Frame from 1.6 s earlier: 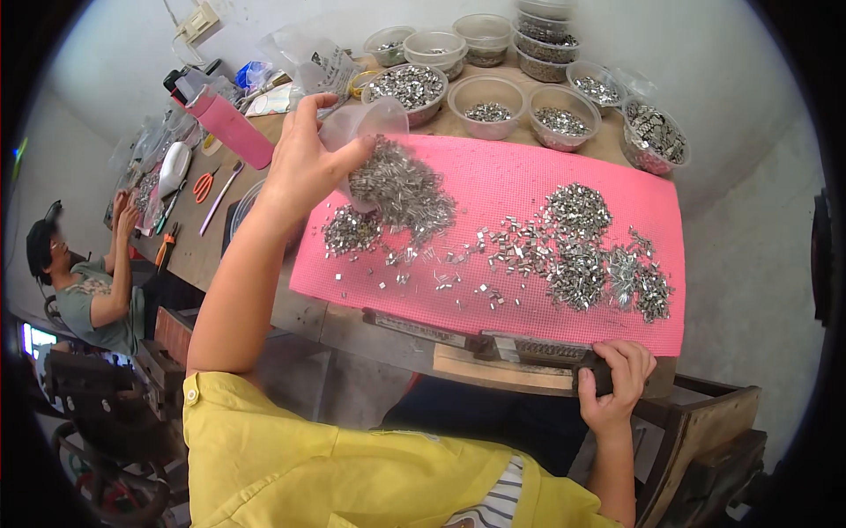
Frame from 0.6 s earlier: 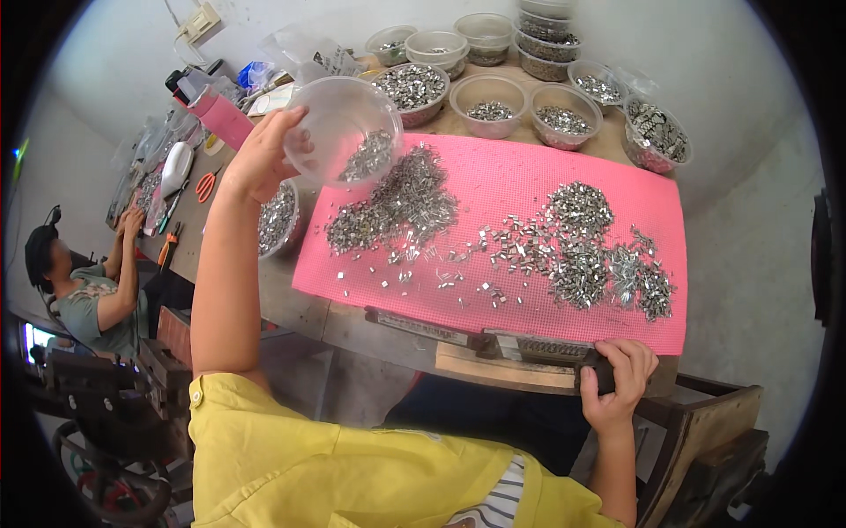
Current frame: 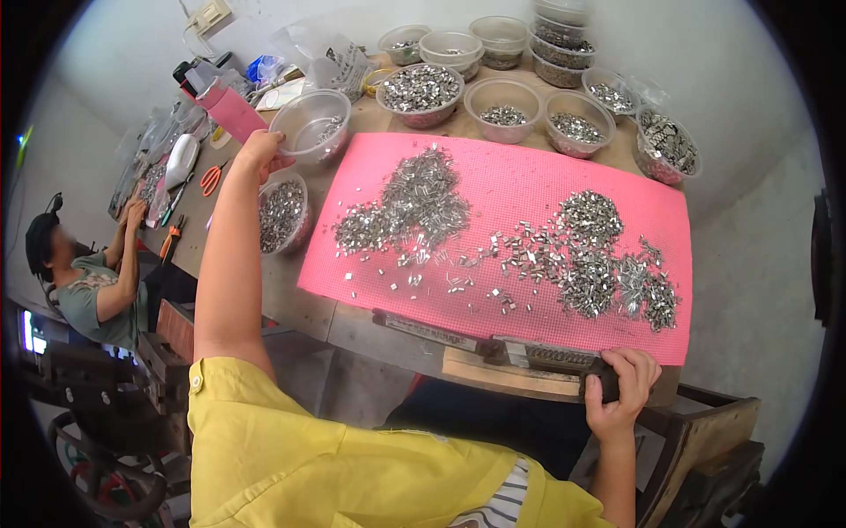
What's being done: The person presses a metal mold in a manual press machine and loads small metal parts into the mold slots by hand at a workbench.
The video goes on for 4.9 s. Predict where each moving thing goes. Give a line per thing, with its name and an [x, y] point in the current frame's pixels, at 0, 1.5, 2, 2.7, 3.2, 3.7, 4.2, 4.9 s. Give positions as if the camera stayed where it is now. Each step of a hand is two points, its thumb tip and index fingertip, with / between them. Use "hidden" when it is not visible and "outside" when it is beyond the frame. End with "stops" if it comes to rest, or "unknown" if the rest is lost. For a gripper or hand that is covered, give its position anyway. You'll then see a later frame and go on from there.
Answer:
left hand: [283, 130]/[287, 133] outside [382, 300]/[378, 274] [403, 266]/[407, 249] [378, 269]/[384, 260] [392, 276]/[393, 260] [460, 308]/[463, 290] [479, 307]/[484, 296]
right hand: [589, 381]/[606, 357] [591, 377]/[608, 354] [591, 377]/[608, 352] [597, 380]/[613, 355] [585, 381]/[603, 351] [598, 383]/[613, 353] [548, 315]/[546, 308] [550, 306]/[551, 300]

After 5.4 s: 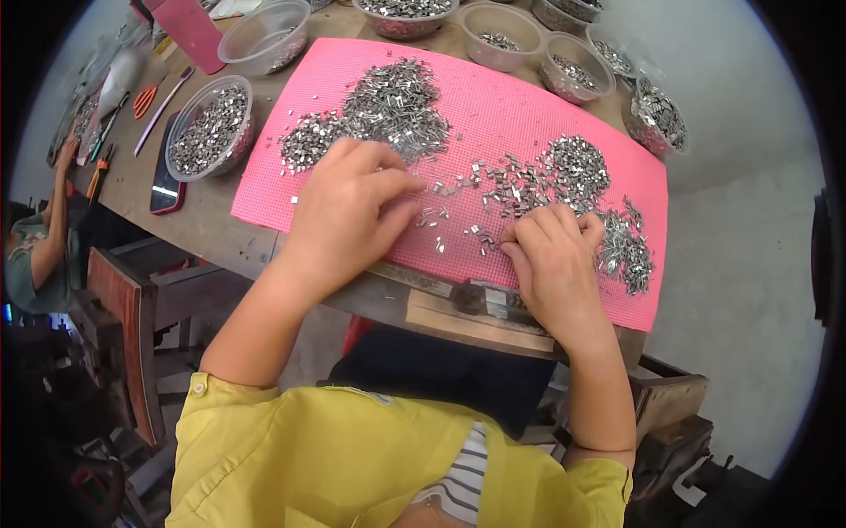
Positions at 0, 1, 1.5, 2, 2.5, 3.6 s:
left hand: [407, 207]/[412, 188] [428, 185]/[424, 172] [416, 185]/[407, 172] [417, 191]/[410, 177] [409, 189]/[415, 177] [402, 184]/[410, 178]
right hand: [508, 247]/[512, 245] [501, 244]/[497, 240] [521, 241]/[517, 236] [525, 253]/[523, 244] [549, 265]/[549, 257] [556, 287]/[557, 279]

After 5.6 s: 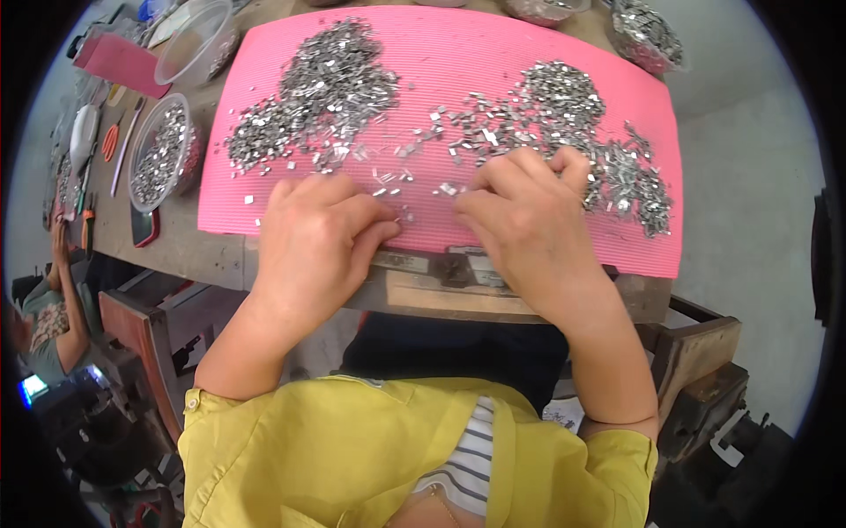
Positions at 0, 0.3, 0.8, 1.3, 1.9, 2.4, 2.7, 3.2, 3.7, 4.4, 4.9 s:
left hand: [383, 227]/[377, 220] [376, 227]/[374, 225] [375, 234]/[379, 220] [376, 233]/[379, 226] [379, 230]/[382, 226] [478, 270]/[493, 263] [472, 271]/[490, 261] [471, 268]/[490, 254] [377, 171]/[375, 155] [401, 150]/[392, 146] [417, 224]/[417, 212]
right hand: [474, 215]/[474, 213] [468, 226]/[465, 220] [468, 214]/[468, 212] [510, 215]/[510, 212] [546, 274]/[543, 265] [527, 275]/[522, 262] [523, 281]/[525, 257] [522, 277]/[524, 270] [512, 240]/[506, 223] [473, 198]/[475, 186] [504, 232]/[508, 222]

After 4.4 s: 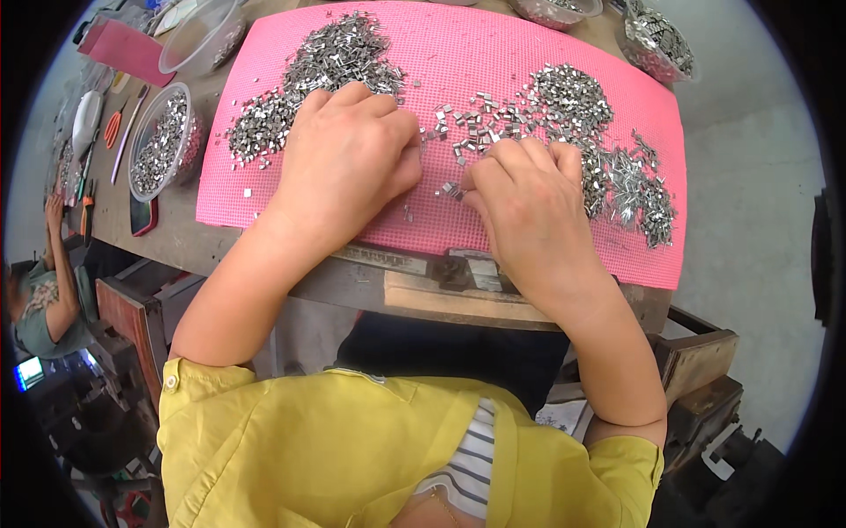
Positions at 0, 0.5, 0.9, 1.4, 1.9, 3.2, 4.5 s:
left hand: [404, 148]/[396, 144] [418, 223]/[418, 211] [421, 220]/[417, 211] [429, 219]/[426, 217] [470, 273]/[483, 264] [423, 205]/[434, 178] [413, 192]/[410, 183]
right hand: [475, 199]/[477, 188] [504, 234]/[509, 225] [510, 239]/[519, 235] [497, 231]/[508, 240] [553, 284]/[560, 269] [556, 282]/[557, 269] [459, 198]/[463, 193]

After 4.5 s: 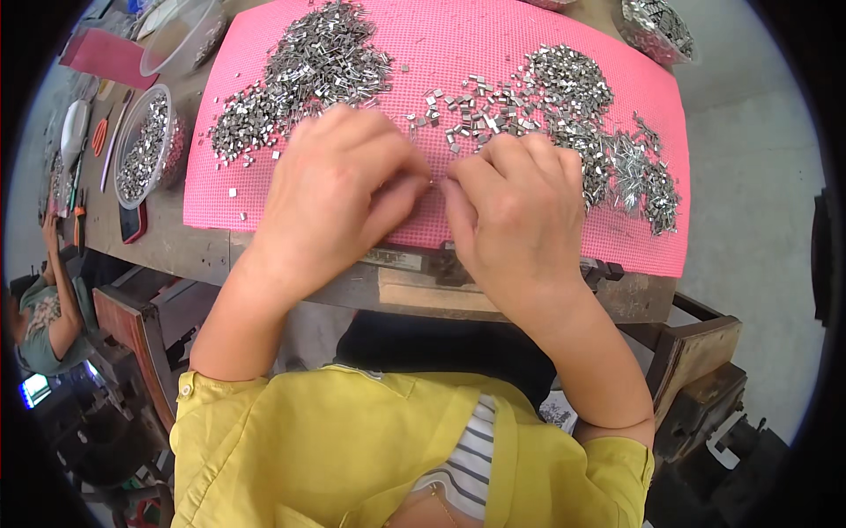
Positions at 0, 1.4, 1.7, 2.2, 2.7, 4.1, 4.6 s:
left hand: [406, 180]/[403, 170] [518, 265]/[534, 259] [519, 266]/[536, 261] [523, 265]/[544, 255] unknown
right hand: [456, 184]/[461, 179] [559, 276]/[565, 264] [556, 278]/[563, 261] [560, 273]/[569, 265] [589, 284]/[599, 270] [591, 345]/[598, 351] [602, 319]/[610, 321]

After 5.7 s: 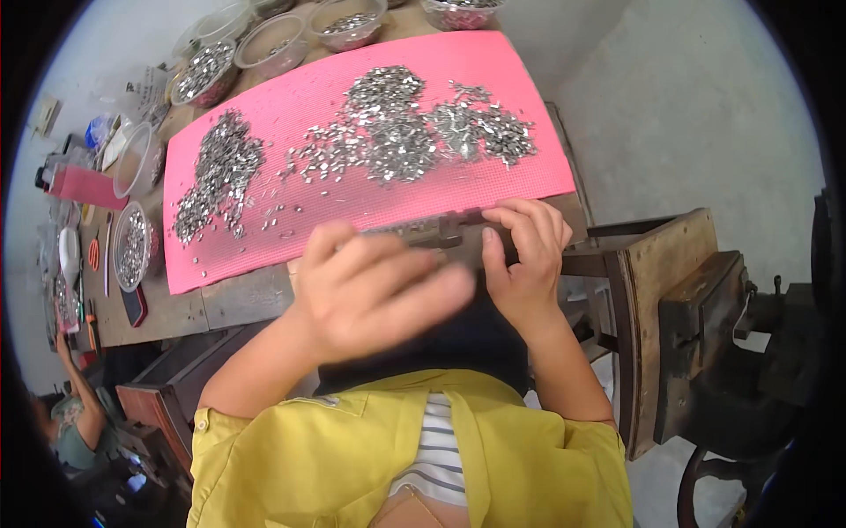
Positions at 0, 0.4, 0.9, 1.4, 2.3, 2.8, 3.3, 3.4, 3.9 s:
long slotted metal mold: [416, 236] [427, 229] [430, 234] [430, 238] [401, 250] [401, 250] [393, 252] stops
left hand: [419, 282]/[435, 266] [407, 245]/[415, 206] [410, 246]/[418, 218] [416, 254]/[431, 217] [290, 175]/[287, 170] [286, 177]/[283, 166] [311, 206]/[300, 196] [330, 223]/[318, 214] [329, 230]/[329, 221]
right hand: [489, 235]/[490, 213] [485, 257]/[491, 207] [468, 273]/[461, 226] [496, 214]/[497, 194] [535, 165]/[539, 159] [526, 184]/[522, 179] [465, 230]/[461, 221] [464, 231]/[460, 222] [463, 239]/[451, 228]

